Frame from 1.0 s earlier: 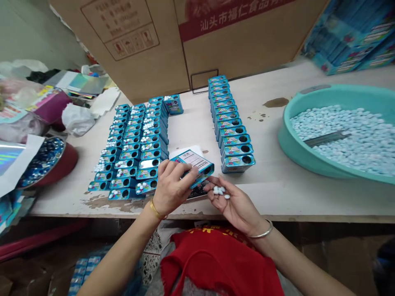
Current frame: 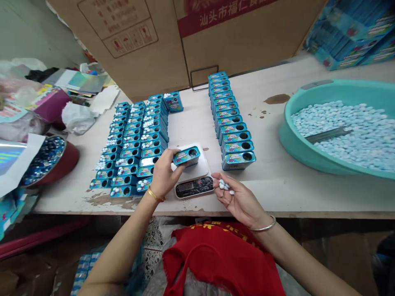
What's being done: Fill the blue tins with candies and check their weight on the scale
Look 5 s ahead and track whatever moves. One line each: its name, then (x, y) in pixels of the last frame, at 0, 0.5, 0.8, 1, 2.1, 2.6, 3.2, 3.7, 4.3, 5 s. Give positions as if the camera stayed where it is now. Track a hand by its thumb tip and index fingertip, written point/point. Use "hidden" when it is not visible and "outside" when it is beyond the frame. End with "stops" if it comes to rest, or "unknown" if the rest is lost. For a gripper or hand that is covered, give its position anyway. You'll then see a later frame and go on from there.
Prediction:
blue candy tin: (186, 157) (183, 158) (183, 158) (183, 158) (182, 99) (197, 90) stops
blue candy tin: (173, 102) (173, 102) (173, 102) (173, 102) (173, 102) (173, 102) (176, 108) (186, 154) (182, 156) (182, 156)
handful of pale blue candies: (226, 187) (234, 202) (232, 208) (231, 210) hidden hidden hidden (237, 210) (231, 220) (205, 196)
left hand: (185, 164)/(182, 153) (163, 156)/(160, 147) (158, 160)/(159, 156) (160, 161)/(161, 158) (183, 101)/(182, 95) (187, 87)/(189, 71) (176, 109)/(172, 104) (194, 164)/(190, 149) (225, 217)/(223, 216) (175, 163)/(178, 154)
right hand: (221, 174)/(214, 176) (229, 194)/(223, 189) (225, 195)/(219, 198) (222, 196)/(217, 197) unknown

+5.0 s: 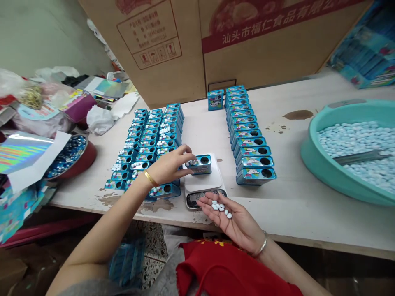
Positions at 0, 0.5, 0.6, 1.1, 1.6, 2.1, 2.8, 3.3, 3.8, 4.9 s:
handful of pale blue candies: (221, 209) (195, 183) (195, 182) (199, 184) (199, 183) (240, 196) (238, 205) (242, 212) (242, 232) (239, 210)
left hand: (192, 170)/(196, 161) (193, 168)/(192, 165) (194, 168)/(192, 166) (189, 167)/(194, 161) (195, 175)/(197, 169) (196, 161)/(198, 162) (199, 160)/(201, 161) (204, 168)/(205, 168) (236, 228)/(237, 225) (204, 157)/(204, 157)
right hand: (217, 194)/(207, 194) (194, 174)/(186, 171) (194, 173)/(186, 170) (197, 175)/(189, 172) (197, 171)/(192, 167) (239, 185)/(230, 179) (235, 193)/(227, 186) (240, 201)/(230, 192) (233, 212)/(230, 208) (235, 197)/(226, 191)

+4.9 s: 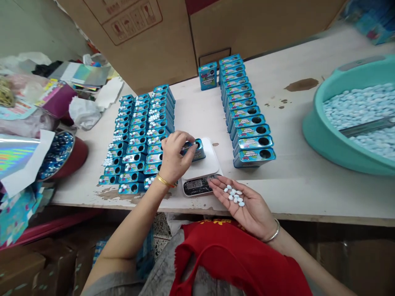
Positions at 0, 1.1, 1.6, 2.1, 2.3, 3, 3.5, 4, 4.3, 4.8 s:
blue candy tin: (193, 150) (191, 152) (191, 95) (207, 72) (209, 81) stops
blue candy tin: (151, 182) (151, 182) (151, 182) (151, 182) (151, 182) (164, 179) (198, 153) (194, 152) stops
handful of pale blue candies: (235, 196) (244, 205) (252, 199) (259, 194) (262, 202) (252, 221) (250, 214) (244, 219) (242, 218) (223, 190)
left hand: (194, 144)/(194, 144) (191, 145)/(190, 143) (194, 95)/(194, 85) (204, 78)/(205, 68) (176, 139)/(174, 131) (163, 186)/(160, 186) (200, 155)/(198, 152) (238, 216)/(240, 210) (237, 214)/(235, 212) (181, 158)/(183, 149)
right hand: (230, 183)/(220, 177) (239, 192)/(229, 186) unknown

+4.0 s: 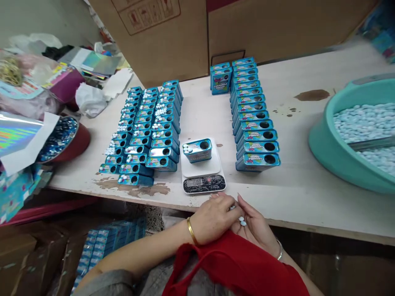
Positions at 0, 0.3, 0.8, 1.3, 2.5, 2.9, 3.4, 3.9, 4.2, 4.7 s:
handful of pale blue candies: (242, 220) (241, 219) (225, 189) (221, 186) (227, 179) (229, 179) (252, 197) (245, 205) (240, 195) (246, 221)
left hand: (236, 217)/(238, 212) (235, 215)/(233, 213) (186, 153)/(190, 144) (195, 146)/(195, 148) (216, 168)/(223, 165) (206, 143)/(212, 140) (175, 136)/(173, 133) (195, 145)/(194, 144) (213, 148)/(215, 143) (240, 217)/(236, 217)
right hand: (233, 197)/(220, 191) (229, 199)/(221, 191) (222, 175)/(212, 170) (219, 173)/(208, 169) (222, 161)/(218, 155) (227, 165)/(217, 158) (245, 188)/(239, 176) (237, 195)/(230, 184) (238, 178)/(222, 174) (235, 196)/(226, 193)

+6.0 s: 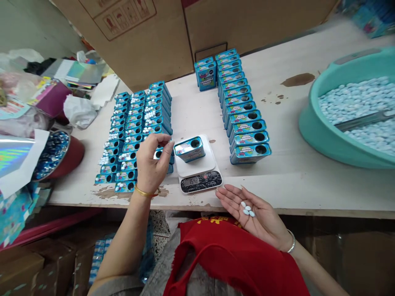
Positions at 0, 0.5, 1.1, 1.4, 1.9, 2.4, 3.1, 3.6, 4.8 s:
blue candy tin: (189, 150) (189, 150) (192, 96) (203, 71) (205, 74) stops
blue candy tin: (169, 169) (169, 169) (169, 169) (166, 167) (161, 163) (175, 157) (188, 150) (188, 150) (204, 79)
handful of pale blue candies: (248, 210) (238, 207) (249, 196) (249, 200) (250, 206) (243, 218) (246, 214) hidden (246, 184)
left hand: (173, 144)/(171, 141) (206, 163)/(207, 162) (190, 100)/(191, 90) (202, 78)/(203, 69) (169, 161)/(161, 153) (175, 163)/(169, 163) (249, 221)/(248, 206) (233, 207)/(232, 204) (205, 83)/(204, 74)
right hand: (239, 189)/(226, 186) (230, 185)/(217, 185) (243, 174)/(228, 178) unknown

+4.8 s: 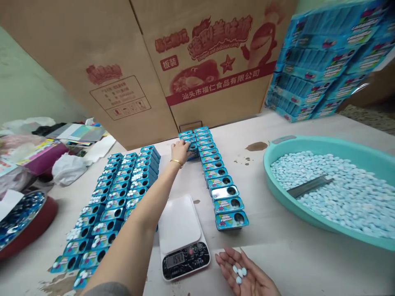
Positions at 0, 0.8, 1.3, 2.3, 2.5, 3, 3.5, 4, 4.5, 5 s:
blue candy tin: (191, 150) (191, 159) stops
blue candy tin: hidden (146, 228) (181, 221) (173, 227) (173, 227) (176, 240) (173, 240) (174, 224) (173, 229) (173, 229)
handful of pale blue candies: (239, 273) outside outside outside (214, 289) (201, 257) (197, 255) (214, 260) (227, 284) (227, 291)
left hand: (192, 152)/(191, 146) (145, 241)/(141, 243) (184, 229)/(180, 222) outside (185, 252)/(162, 220) (175, 253)/(186, 254) (169, 255)/(179, 253) (179, 233)/(171, 220) (145, 237)/(142, 224) (152, 248)/(152, 240)
right hand: (238, 254)/(228, 251) (225, 294)/(215, 293) (230, 291)/(220, 292) (218, 285)/(211, 283) (212, 263)/(201, 260) (201, 236)/(195, 230) (196, 239)/(193, 234) (215, 246)/(208, 241) (222, 270)/(217, 259) (222, 276)/(214, 266)

